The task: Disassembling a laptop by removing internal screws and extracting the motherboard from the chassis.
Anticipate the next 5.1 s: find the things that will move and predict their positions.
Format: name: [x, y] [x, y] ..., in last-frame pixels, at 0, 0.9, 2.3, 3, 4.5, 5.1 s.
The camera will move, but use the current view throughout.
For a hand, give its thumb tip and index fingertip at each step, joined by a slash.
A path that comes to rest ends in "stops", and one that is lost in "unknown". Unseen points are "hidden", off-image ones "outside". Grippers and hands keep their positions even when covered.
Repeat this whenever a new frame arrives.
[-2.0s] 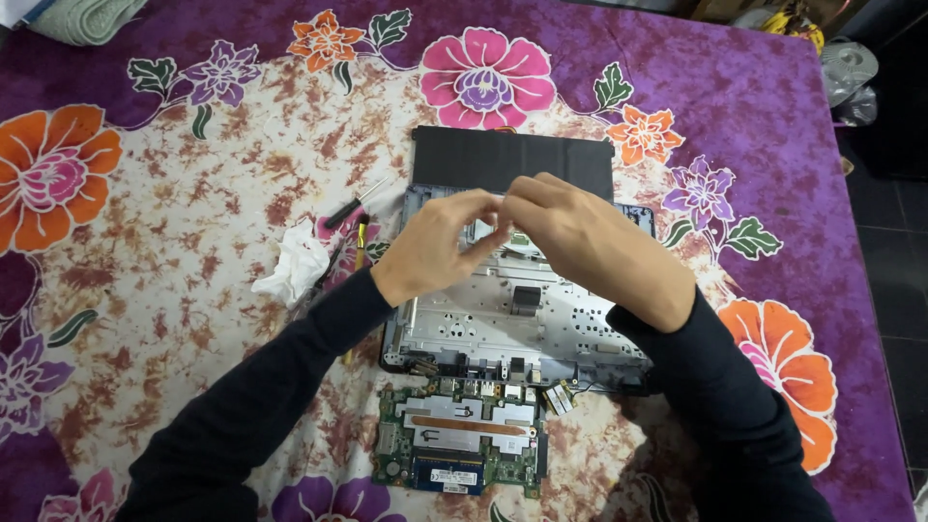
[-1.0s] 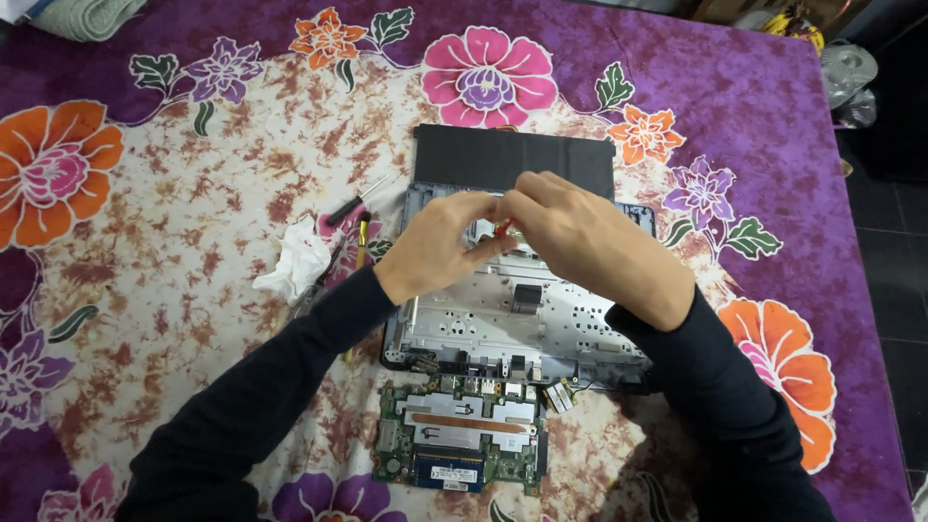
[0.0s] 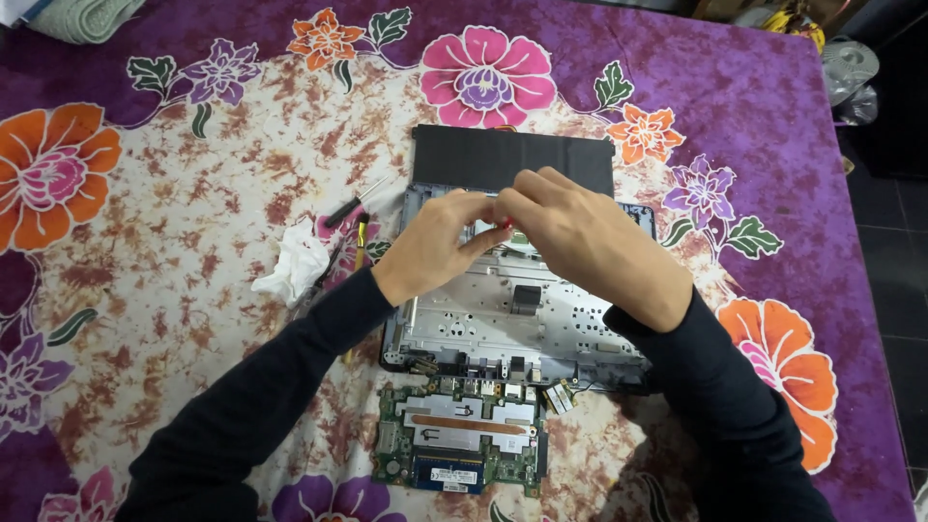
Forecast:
red-handled screwdriver: [505, 225] hidden hidden [550, 198] [554, 207] [553, 206]
right hand: [510, 217]/[512, 217] [502, 217]/[511, 225] [514, 219]/[514, 229] [567, 191]/[561, 186] [560, 209]/[560, 198] [556, 208]/[557, 197]

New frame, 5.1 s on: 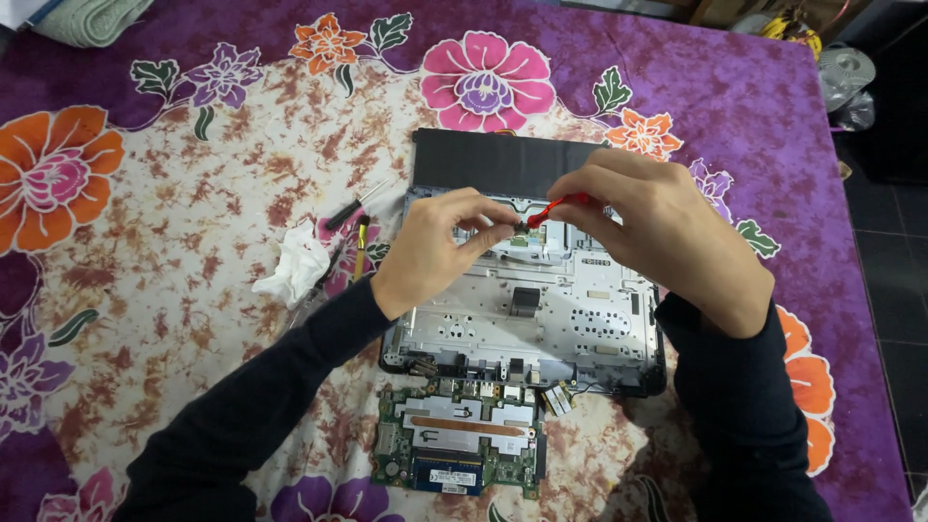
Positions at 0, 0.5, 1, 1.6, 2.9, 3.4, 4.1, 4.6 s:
red-handled screwdriver: [551, 209] [530, 248] [494, 373] [302, 348] [314, 362] stops
touchpad module with green circuit board: [523, 238] [523, 238] [523, 238] [523, 238] [518, 231] [521, 233] [522, 239] [512, 281]
left hand: [512, 235]/[518, 221] [472, 188]/[481, 177] [417, 228]/[425, 227] [315, 229]/[322, 222] [477, 252]/[479, 238] [482, 248]/[479, 245] [496, 264]/[496, 239] [428, 262]/[434, 219]
right hand: [554, 210]/[554, 199] [551, 256]/[556, 239] [523, 410]/[517, 416] [295, 403]/[297, 410] [557, 262]/[550, 252] [561, 254]/[554, 254] [568, 252]/[558, 249] [575, 297]/[558, 304]

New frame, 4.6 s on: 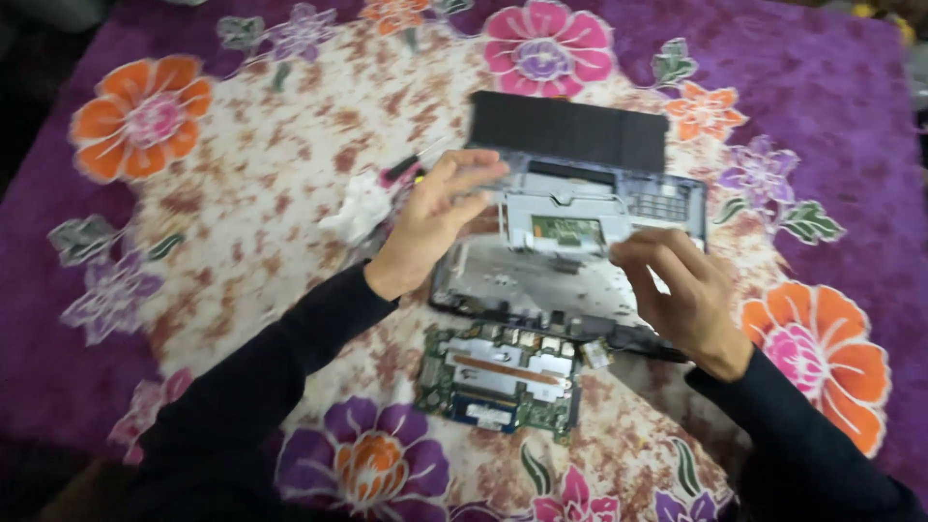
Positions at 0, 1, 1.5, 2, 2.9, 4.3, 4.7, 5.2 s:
touchpad module with green circuit board: [564, 228] [363, 243] [420, 130] stops
open laptop chassis: [568, 264] [568, 264] [568, 264] [568, 264] [572, 248] [576, 244] stops
left hand: [487, 201]/[497, 160] [299, 245]/[287, 223] [378, 117]/[365, 104] [391, 132]/[380, 106] [459, 239]/[453, 206] [453, 225]/[452, 190] [450, 230]/[454, 209] [454, 237]/[465, 210]
right hand: [624, 248]/[608, 251] [561, 345]/[544, 330] [605, 354]/[587, 334] [604, 359]/[599, 331] [552, 212]/[558, 210] [547, 202]/[564, 215] stops

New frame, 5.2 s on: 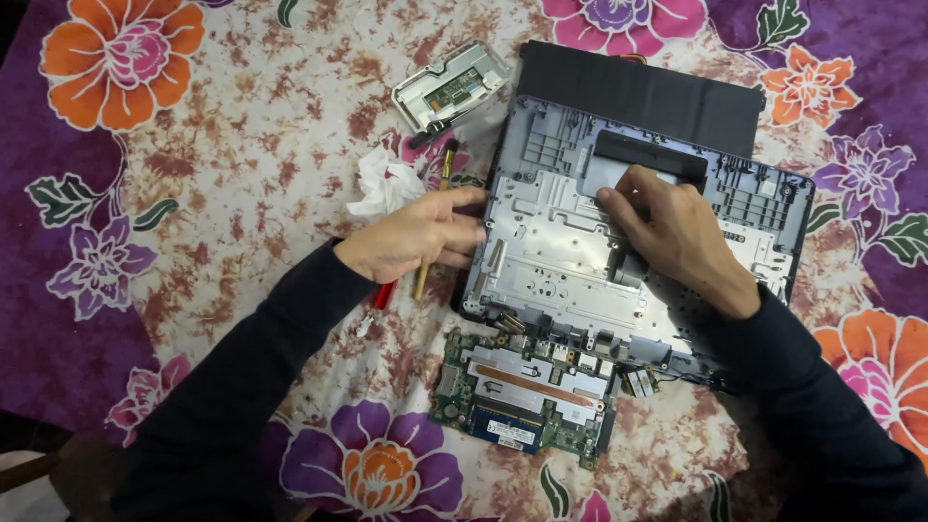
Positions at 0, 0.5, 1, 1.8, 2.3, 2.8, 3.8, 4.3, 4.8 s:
left hand: [488, 234]/[502, 197] [475, 246]/[492, 214] [493, 219]/[513, 206] [485, 212]/[498, 202] [503, 155]/[510, 168] [505, 152]/[513, 166] [499, 152]/[510, 170] [499, 154]/[515, 170] [493, 156]/[508, 166]
right hand: [602, 195]/[618, 208] [599, 194]/[613, 221] [599, 198]/[610, 222] [581, 191]/[586, 223] [592, 183]/[580, 209] [587, 150]/[576, 178] [590, 199]/[581, 192] [582, 192]/[586, 204] [580, 194]/[579, 206]

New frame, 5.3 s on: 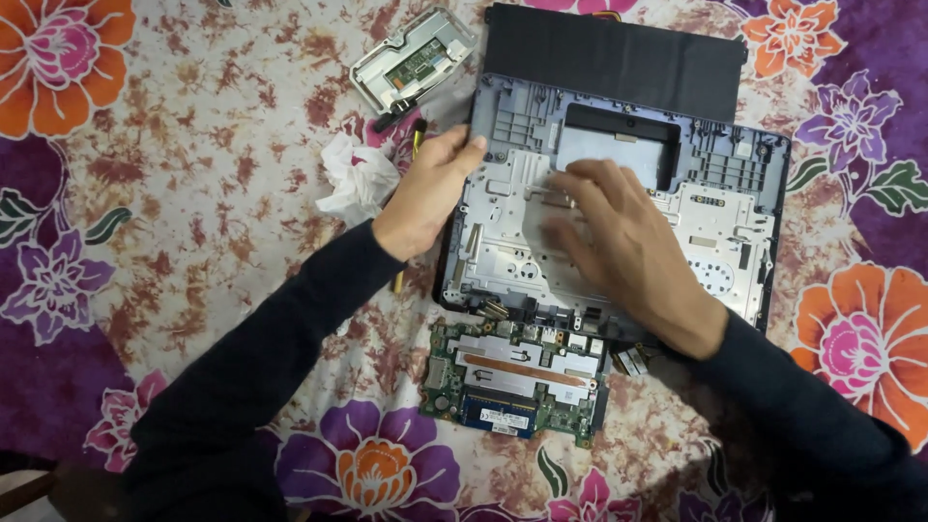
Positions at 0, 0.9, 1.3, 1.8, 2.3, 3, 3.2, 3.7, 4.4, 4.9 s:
left hand: [483, 137]/[495, 131] [493, 166]/[468, 94] [538, 347]/[524, 275] [481, 326]/[478, 337] [474, 343]/[476, 340] [480, 351]/[458, 328] [466, 335]/[454, 330] [437, 317]/[451, 320] [427, 241]/[441, 220] [561, 237]/[572, 218]
right hand: [555, 218]/[547, 187] [610, 351]/[610, 283] [614, 343]/[613, 282] [600, 349]/[603, 287] [511, 327]/[514, 294] [513, 287]/[513, 292] [520, 288]/[516, 292] [525, 290]/[511, 294] [535, 314]/[519, 306] [642, 322]/[612, 305]

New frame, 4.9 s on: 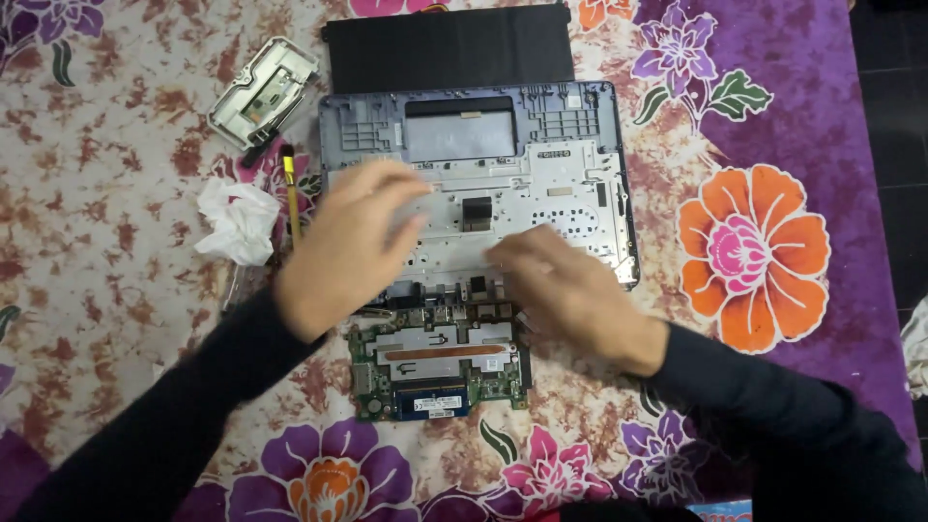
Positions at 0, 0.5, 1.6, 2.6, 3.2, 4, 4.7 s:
left hand: [425, 215]/[435, 195] [520, 199]/[498, 163] [535, 214]/[512, 146] [520, 167]/[518, 157] [500, 157]/[516, 152] [519, 195]/[517, 166] [524, 190]/[519, 186]
right hand: [523, 273]/[491, 265] [626, 170]/[614, 127] [605, 114]/[613, 84] [615, 97]/[627, 96] [616, 96]/[627, 97] [616, 97]/[619, 88] [604, 159]/[604, 147]

